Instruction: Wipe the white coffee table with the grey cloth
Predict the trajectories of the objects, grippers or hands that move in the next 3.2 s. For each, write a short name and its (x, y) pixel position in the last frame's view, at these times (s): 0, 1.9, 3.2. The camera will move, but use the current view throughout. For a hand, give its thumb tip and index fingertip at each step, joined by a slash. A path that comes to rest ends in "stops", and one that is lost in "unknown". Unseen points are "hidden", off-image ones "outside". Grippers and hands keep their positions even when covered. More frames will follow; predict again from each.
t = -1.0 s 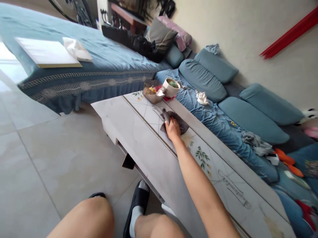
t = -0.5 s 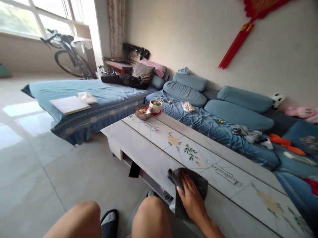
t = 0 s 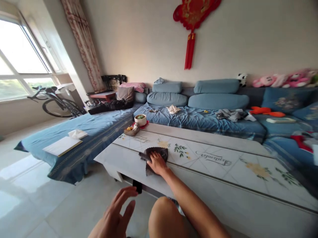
dark grey cloth: (156, 159) (113, 152) (150, 127)
left hand: (134, 200)/(137, 195) (117, 150)/(117, 147) (155, 126)/(154, 126)
right hand: (148, 161)/(150, 154) (177, 176)/(183, 184) (151, 182)/(155, 186)

